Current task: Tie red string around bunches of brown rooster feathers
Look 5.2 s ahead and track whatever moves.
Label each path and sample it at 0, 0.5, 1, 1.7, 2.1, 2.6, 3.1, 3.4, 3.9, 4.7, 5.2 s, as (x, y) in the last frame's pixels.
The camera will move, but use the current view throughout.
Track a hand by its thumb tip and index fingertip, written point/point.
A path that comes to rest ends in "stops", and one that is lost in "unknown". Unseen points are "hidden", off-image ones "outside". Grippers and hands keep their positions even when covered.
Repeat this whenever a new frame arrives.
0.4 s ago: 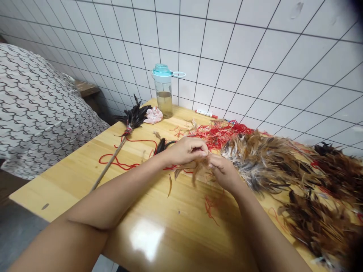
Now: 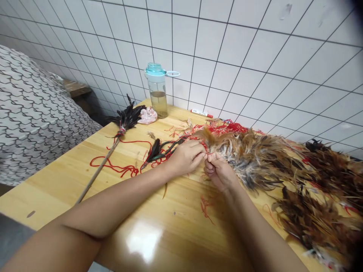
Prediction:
bunch of brown rooster feathers: (209, 141) (209, 141) (206, 172) (208, 142) (209, 141) (210, 137) (208, 137) (205, 138) (204, 138) (202, 139) (201, 141)
thin red string piece: (206, 153) (208, 156) (207, 157) (207, 158) (208, 157) (208, 156) (206, 156) (205, 161) (203, 160) (203, 162) (206, 166)
left hand: (204, 154)/(204, 158) (206, 155)/(206, 158) (209, 165)/(205, 167) (205, 155)/(205, 156) (205, 154)/(204, 157) (207, 155)/(206, 158) (207, 156)/(205, 154) (202, 157)/(207, 157) (201, 158)/(208, 157) (201, 161)/(209, 163) (205, 167)/(206, 165)
right hand: (207, 157)/(211, 160) (207, 158)/(212, 160) (209, 162)/(205, 164) (207, 161)/(209, 163) (205, 157)/(209, 158) (204, 156)/(207, 158) (200, 158)/(205, 162) (200, 157)/(203, 162) (201, 156)/(204, 162) (207, 159)/(206, 169) (209, 160)/(206, 169)

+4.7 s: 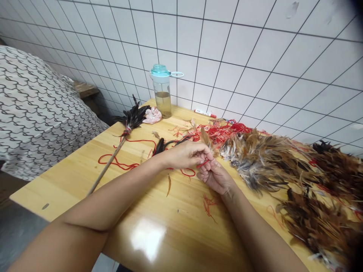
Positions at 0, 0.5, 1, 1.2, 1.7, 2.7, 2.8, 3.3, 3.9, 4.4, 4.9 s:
bunch of brown rooster feathers: (206, 139) (205, 141) (209, 141) (210, 142) (210, 142) (219, 144) (219, 144) (215, 145) (218, 145) (217, 142) (212, 140)
thin red string piece: (206, 161) (209, 165) (210, 163) (210, 163) (210, 167) (212, 158) (213, 159) (212, 161) (210, 159) stops
left hand: (204, 160)/(212, 162) (208, 166)/(209, 164) (210, 166)/(208, 163) (210, 164)/(209, 163) (206, 168)/(215, 164) (214, 156)/(212, 153) (214, 156)/(213, 154) (211, 161)/(209, 159) (210, 161)/(208, 158) (212, 154)/(209, 150) (208, 157)/(205, 155)

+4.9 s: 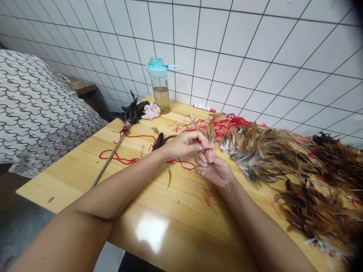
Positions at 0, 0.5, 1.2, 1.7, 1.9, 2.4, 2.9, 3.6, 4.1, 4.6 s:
left hand: (207, 149)/(204, 148) (206, 147)/(206, 148) (209, 149)/(210, 145) (209, 148)/(209, 142) (208, 149)/(210, 143) (209, 146)/(207, 144) (209, 144)/(206, 144) (200, 152)/(210, 154) (206, 155)/(208, 154) (206, 149)/(205, 146)
right hand: (210, 150)/(212, 162) (210, 151)/(211, 162) (212, 149)/(213, 161) (210, 147)/(212, 159) (209, 147)/(212, 160) (208, 149)/(211, 161) (211, 150)/(214, 163) (205, 158)/(210, 164) (206, 158)/(210, 163) (204, 155)/(202, 160)

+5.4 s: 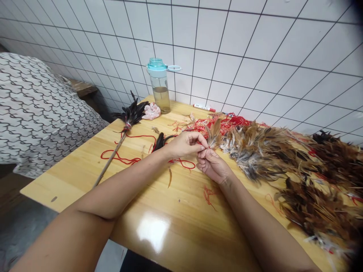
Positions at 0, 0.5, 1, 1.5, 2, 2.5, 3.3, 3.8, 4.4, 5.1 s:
bunch of brown rooster feathers: (214, 136) (216, 138) (217, 140) (217, 141) (208, 137) (208, 147) (209, 149) (207, 148) stops
thin red string piece: (207, 149) (208, 147) (208, 149) (208, 149) (209, 145) (204, 151) (205, 154) (204, 154) (203, 154) (202, 157)
left hand: (205, 149)/(205, 147) (205, 144)/(211, 146) (207, 147)/(209, 146) (207, 147)/(207, 146) (203, 144)/(200, 142) (205, 151)/(202, 149) (205, 155)/(203, 153) (202, 155)/(200, 155) (192, 154)/(194, 155) (196, 152)/(196, 153)
right hand: (205, 152)/(204, 156) (205, 150)/(204, 157) (201, 150)/(201, 157) (202, 147)/(198, 153) (210, 146)/(212, 147) (206, 151)/(202, 149) (207, 154)/(205, 154) (208, 154)/(206, 155) (212, 156)/(209, 156) (206, 157)/(207, 156)

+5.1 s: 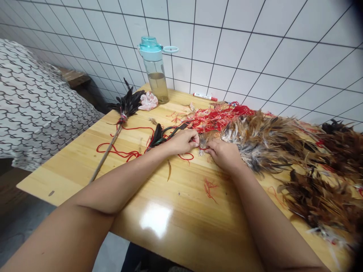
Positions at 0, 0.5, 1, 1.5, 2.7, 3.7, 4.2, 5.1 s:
bunch of brown rooster feathers: (206, 140) (207, 139) (209, 139) (211, 139) (208, 127) (209, 127) (211, 128) (204, 116)
thin red string piece: (203, 149) (203, 147) (204, 144) (206, 144) (210, 141) (213, 148) (213, 149) (205, 140)
left hand: (196, 144)/(196, 145) (197, 143)/(196, 144) (201, 143)/(199, 143) (200, 143)/(200, 145) (207, 135)/(205, 141) (204, 137)/(207, 141) (209, 141)/(209, 148) (202, 130)/(202, 136)
right hand: (207, 149)/(208, 148) (210, 148)/(209, 148) (212, 147)/(211, 148) (214, 146)/(212, 147) (213, 138)/(211, 140) (220, 134)/(218, 132) (216, 136)/(216, 136) (206, 145)/(204, 138)

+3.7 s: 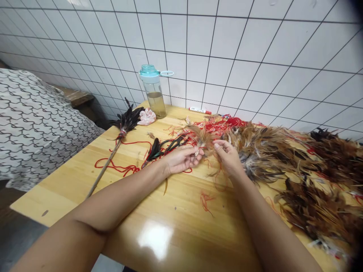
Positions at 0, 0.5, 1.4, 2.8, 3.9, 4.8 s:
bunch of brown rooster feathers: (202, 139) (204, 140) (197, 130) (201, 132) (216, 152) outside
thin red string piece: (207, 159) (207, 161) (199, 152) (204, 147) (205, 176) (215, 169)
left hand: (198, 149)/(202, 153) (203, 153)/(203, 159) (195, 143)/(196, 148) (197, 146)/(197, 151) (206, 158)/(202, 162) (205, 158)/(203, 157)
right hand: (212, 146)/(211, 144) (209, 148)/(210, 148) (200, 157)/(198, 150) (204, 152)/(203, 146) unknown

